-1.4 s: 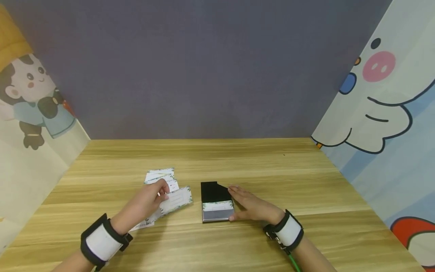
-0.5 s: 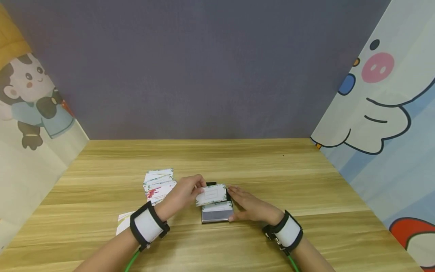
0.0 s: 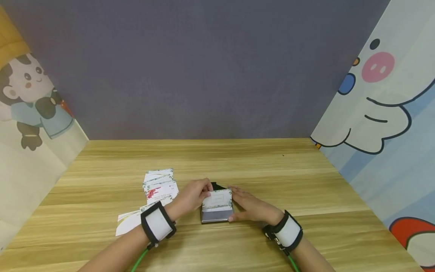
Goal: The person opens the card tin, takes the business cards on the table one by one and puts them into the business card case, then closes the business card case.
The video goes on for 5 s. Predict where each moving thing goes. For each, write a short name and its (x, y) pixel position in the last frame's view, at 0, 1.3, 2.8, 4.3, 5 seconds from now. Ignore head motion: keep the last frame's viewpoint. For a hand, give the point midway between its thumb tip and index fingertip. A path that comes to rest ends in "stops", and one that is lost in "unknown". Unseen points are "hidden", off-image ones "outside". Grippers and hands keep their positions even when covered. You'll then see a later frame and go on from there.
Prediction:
white business card with green floral border: (155, 204) (155, 204) (160, 208) (165, 204) (190, 199)
left hand: (212, 195) (212, 208) (153, 215) (155, 205) (182, 199)

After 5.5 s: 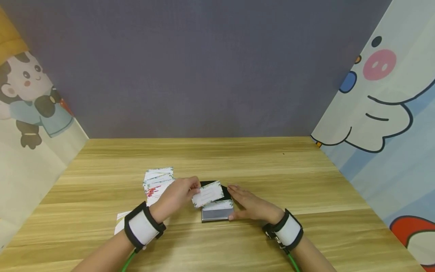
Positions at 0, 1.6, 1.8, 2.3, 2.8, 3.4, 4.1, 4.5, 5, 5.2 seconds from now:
white business card with green floral border: (207, 194) hidden (218, 202) stops
white business card with yellow swoosh: hidden (152, 206) (152, 206) (152, 206) (152, 206) (152, 206) (159, 207) (158, 207) (165, 200) (168, 198)

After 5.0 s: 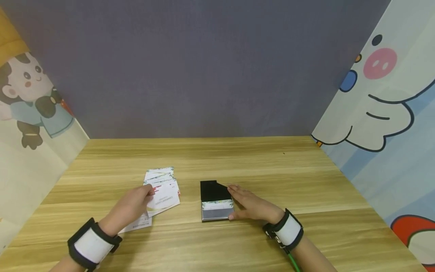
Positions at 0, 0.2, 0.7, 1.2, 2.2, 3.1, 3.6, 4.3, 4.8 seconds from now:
white business card with yellow swoosh: (164, 199) (168, 198) (185, 196) (202, 193) (218, 200) (219, 204) stops
left hand: (153, 200) (157, 198) (176, 194) (195, 191) (211, 195) (212, 206) (210, 203) (159, 207) (140, 220)

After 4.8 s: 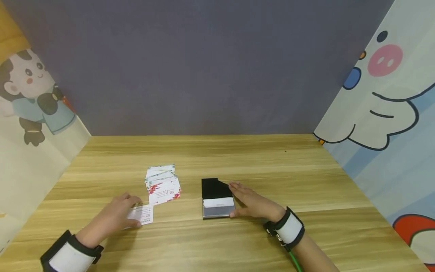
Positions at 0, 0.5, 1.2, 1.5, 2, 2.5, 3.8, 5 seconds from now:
white business card with yellow-green curve and text: (140, 215) (139, 217) (147, 213) (161, 208) (186, 200) (204, 193) (219, 199) (219, 202)
left hand: (141, 217) (134, 221) (142, 208) (157, 203) (183, 195) (201, 188) (219, 195) (206, 196)

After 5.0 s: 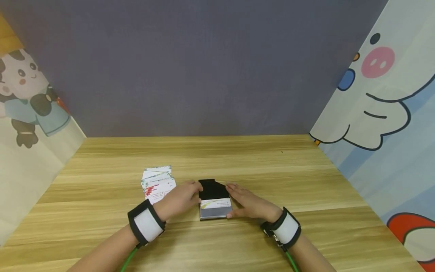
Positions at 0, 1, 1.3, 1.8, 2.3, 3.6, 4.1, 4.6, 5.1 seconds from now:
white business card with red flowers: (159, 191) (163, 193) (163, 193) (162, 193) (161, 194) (200, 191) (215, 193) (216, 198) (217, 201)
left hand: (203, 197) (157, 199) (157, 200) (156, 200) (156, 197) (195, 186) (211, 187) (213, 192) (212, 201)

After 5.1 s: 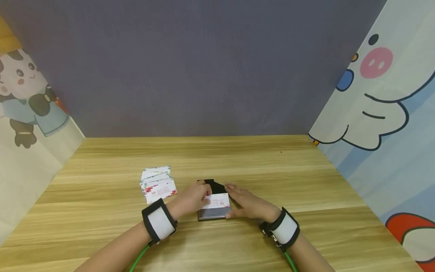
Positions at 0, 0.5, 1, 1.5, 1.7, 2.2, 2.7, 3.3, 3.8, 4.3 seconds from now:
white business card with red flowers: (160, 191) (160, 191) (160, 191) (160, 191) (160, 191) (165, 189) (162, 189) (162, 190) (167, 188) (180, 188)
left hand: (211, 201) (212, 205) (209, 200) (192, 194) (184, 191) (163, 190) (157, 194) (157, 191) (160, 184) (175, 183)

